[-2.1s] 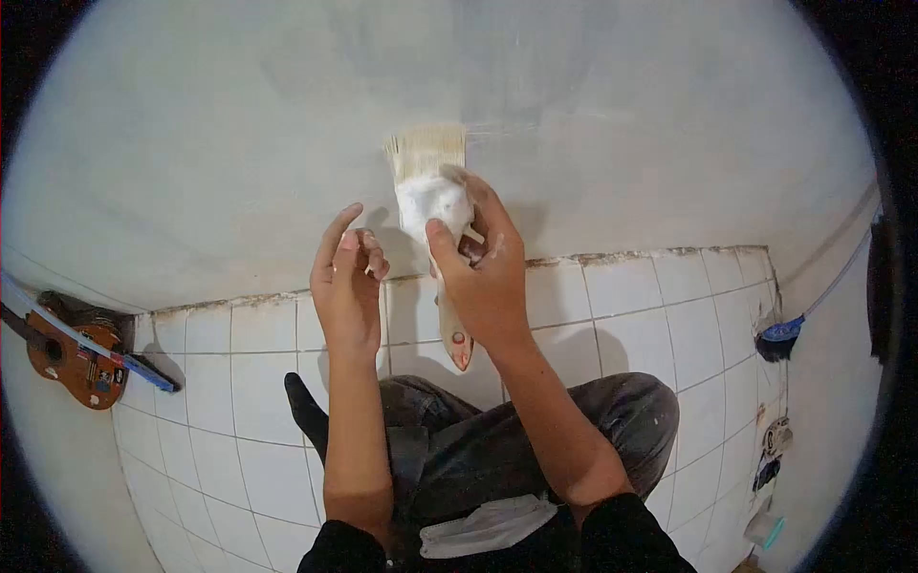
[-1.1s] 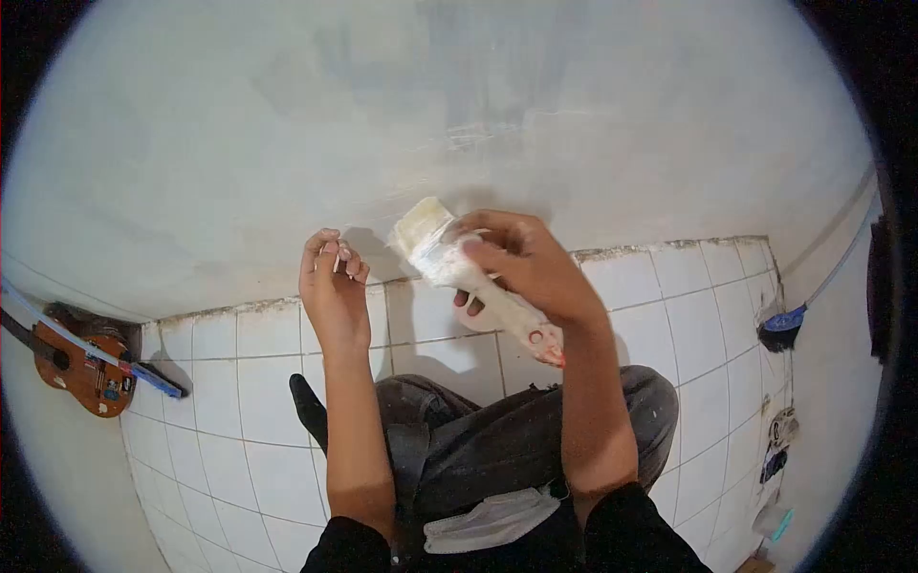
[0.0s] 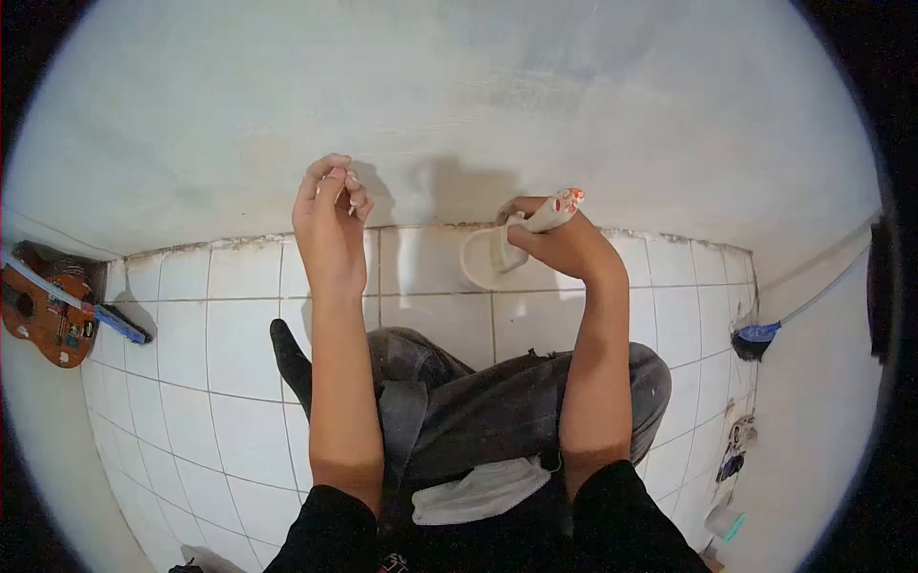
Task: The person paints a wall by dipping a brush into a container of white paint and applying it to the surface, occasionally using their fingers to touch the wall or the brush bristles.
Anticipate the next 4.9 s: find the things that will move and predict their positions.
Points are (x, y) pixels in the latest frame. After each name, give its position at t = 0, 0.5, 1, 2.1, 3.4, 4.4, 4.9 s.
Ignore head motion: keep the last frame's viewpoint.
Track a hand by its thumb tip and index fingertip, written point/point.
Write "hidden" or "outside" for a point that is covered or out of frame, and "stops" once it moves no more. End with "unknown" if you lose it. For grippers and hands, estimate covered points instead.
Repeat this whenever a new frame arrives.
wide paint-covered brush with orange-tipped handle: (528, 229) (515, 236) (541, 218) (518, 228) (597, 210) (451, 181) (454, 173)
left hand: (342, 171)/(344, 158) (345, 170)/(348, 158) (339, 169)/(344, 158) (341, 170)/(344, 161) (344, 169)/(348, 162) (335, 169)/(340, 164) (431, 199)/(433, 190)
right hand: (515, 233)/(504, 218) (506, 241)/(504, 229) (538, 206)/(524, 197) (506, 233)/(503, 226) (634, 187)/(600, 177) (452, 218)/(440, 186) (454, 185)/(480, 125)

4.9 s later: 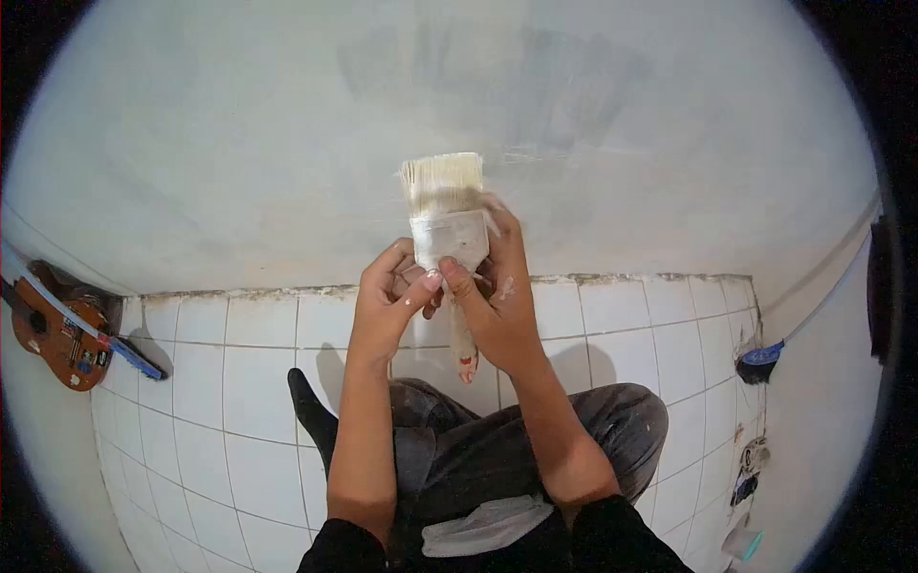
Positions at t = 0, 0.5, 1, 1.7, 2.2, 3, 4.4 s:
wide paint-covered brush with orange-tipped handle: (452, 244) (366, 225) (402, 204) (398, 200) (399, 242) (418, 227) (436, 211)
left hand: (433, 267)/(435, 257) (351, 245)/(355, 222) (388, 254)/(379, 218) (393, 269)/(380, 217) (399, 280)/(391, 228) (411, 283)/(407, 229) (387, 257)/(392, 222)
right hand: (451, 256)/(473, 201) (401, 302)/(409, 320) (400, 294)/(392, 300) (393, 295)/(392, 261) (387, 306)/(378, 288) (406, 298)/(399, 274) (425, 273)/(421, 258)

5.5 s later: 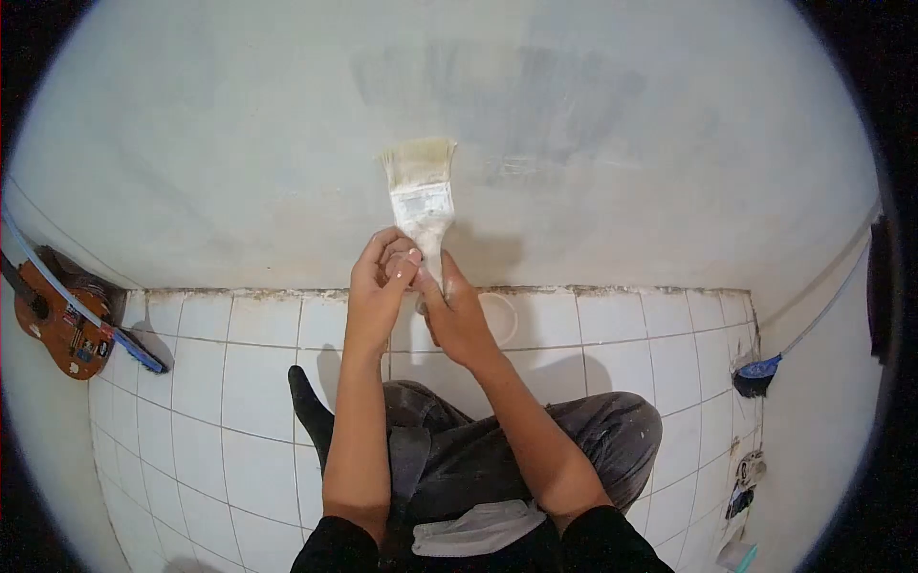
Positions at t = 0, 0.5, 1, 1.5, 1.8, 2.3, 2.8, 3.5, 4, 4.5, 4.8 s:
wide paint-covered brush with orange-tipped handle: (425, 218) (420, 232) (427, 220) (426, 229) (405, 224) (395, 232) (408, 224) (408, 212) (422, 213) (436, 278) (497, 337)
left hand: (417, 252)/(411, 231) (419, 255)/(413, 240) (418, 256)/(412, 237) (410, 266)/(411, 241) (398, 250)/(406, 224) (393, 244)/(406, 218) (397, 245)/(394, 220) (394, 240)/(380, 217) (404, 241)/(399, 222) (422, 289)/(433, 298) (469, 339)/(478, 350)
right hand: (422, 269)/(422, 261) (418, 281)/(423, 266) (420, 265)/(411, 264) (424, 277)/(417, 270) (422, 269)/(414, 261) (416, 276)/(417, 264) (418, 274)/(409, 267) (417, 272)/(413, 259) (423, 269)/(413, 273) (454, 335)/(454, 324) (514, 357)/(506, 345)

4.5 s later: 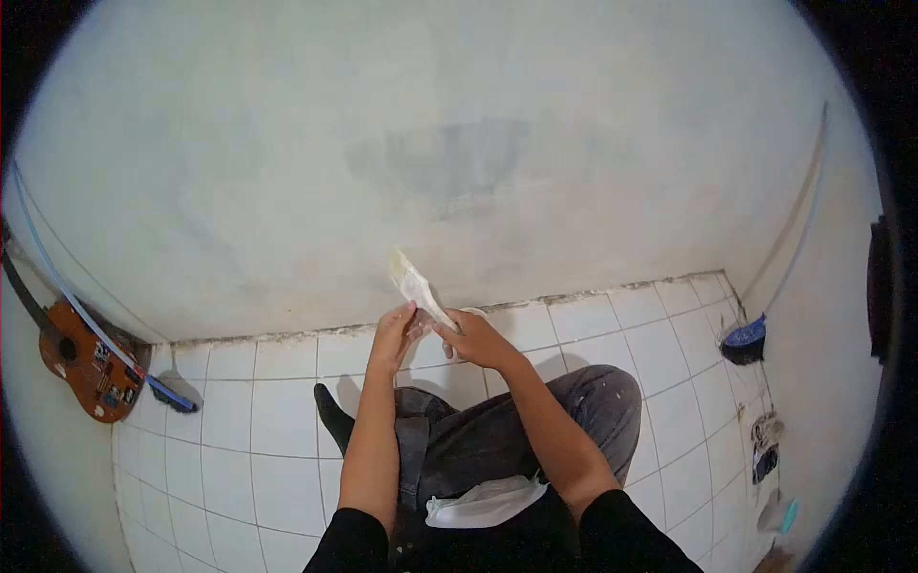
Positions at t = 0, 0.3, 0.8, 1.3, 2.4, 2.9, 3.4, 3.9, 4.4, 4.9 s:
wide paint-covered brush with orange-tipped handle: (419, 292) (464, 321) (510, 278) (475, 297) (468, 303) (530, 277) (537, 246) (539, 219) (531, 239) (567, 228)
left hand: (410, 303)/(420, 310) (449, 334)/(459, 345) (399, 292)/(400, 309) (397, 279)/(404, 279) (382, 278)/(391, 277) (374, 278)/(381, 276) stops
right hand: (436, 328)/(437, 324) (479, 333)/(473, 328) (542, 251)/(536, 251) (483, 272)/(488, 267) (476, 278)/(482, 276) (571, 245)/(546, 251) (576, 243)/(558, 247) (600, 242)/(569, 226) (572, 265)/(564, 233) (611, 257)/(577, 226)

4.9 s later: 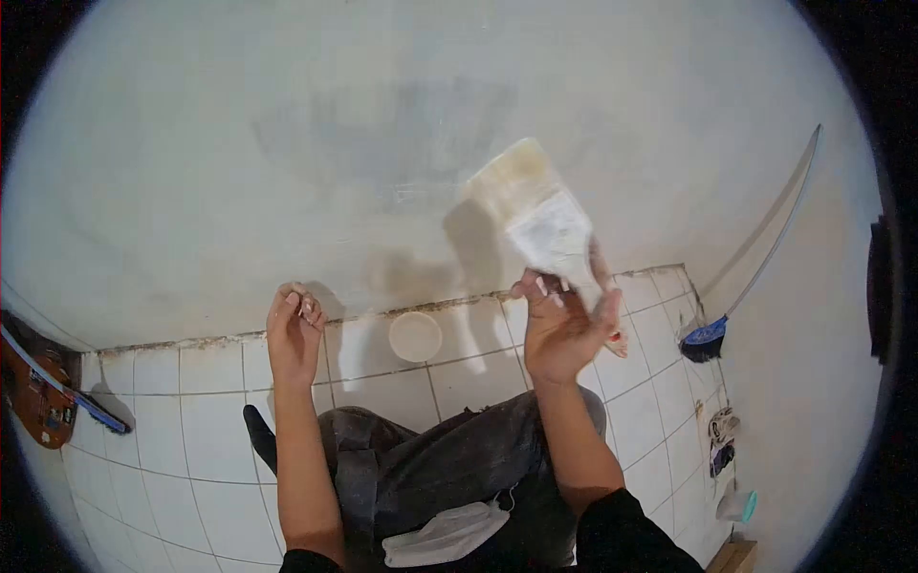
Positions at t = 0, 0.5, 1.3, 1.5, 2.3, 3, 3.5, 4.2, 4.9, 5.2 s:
wide paint-covered brush with orange-tipped handle: (556, 239) (595, 215) (554, 169) (544, 183) (568, 173) (535, 187) (453, 284) (428, 312) stops
right hand: (615, 285)/(568, 236) (579, 224)/(601, 198) (550, 181)/(549, 148) (546, 197)/(543, 165) (563, 183)/(565, 151) (536, 204)/(527, 172) (442, 301)/(436, 275) (420, 318)/(422, 297) stops

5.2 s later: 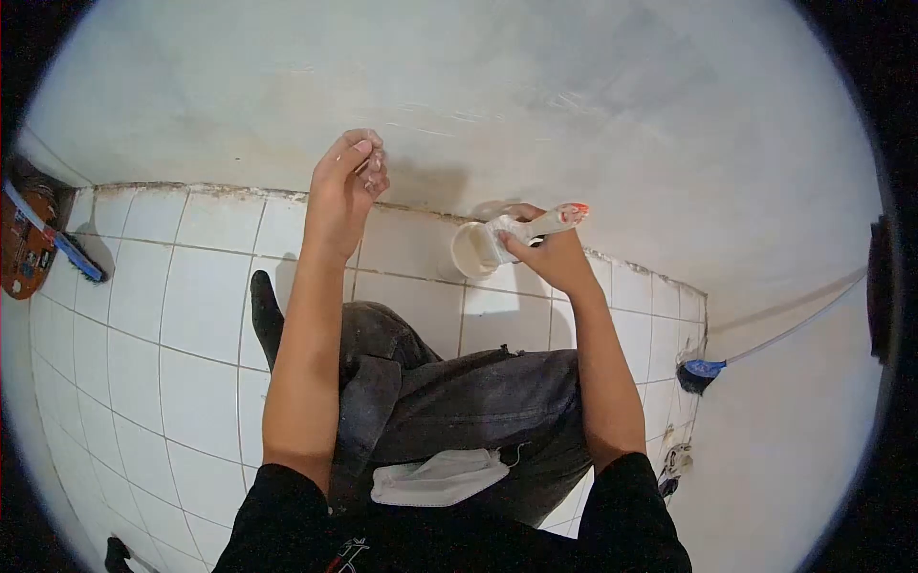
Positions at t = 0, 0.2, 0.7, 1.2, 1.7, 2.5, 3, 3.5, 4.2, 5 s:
wide paint-covered brush with orange-tipped handle: (512, 235) (530, 230) (584, 215) (675, 212) (696, 192) (715, 196) (668, 189) (662, 206) (660, 194) (674, 191)
left hand: (365, 140)/(375, 139) (365, 141)/(375, 139) (361, 143)/(373, 142) (364, 142)/(374, 141) (376, 143)/(385, 143) (373, 144)/(382, 145) (383, 148)/(392, 148) (384, 150)/(393, 150) (402, 158)/(408, 158) (413, 159)/(417, 162)
right hand: (503, 239)/(509, 216) (525, 229)/(531, 209) (590, 202)/(575, 183) (660, 215)/(681, 201) (671, 195)/(693, 175) (695, 198)/(712, 177) (661, 200)/(667, 171) (656, 213)/(663, 188) (655, 206)/(662, 181) (665, 201)/(676, 173)

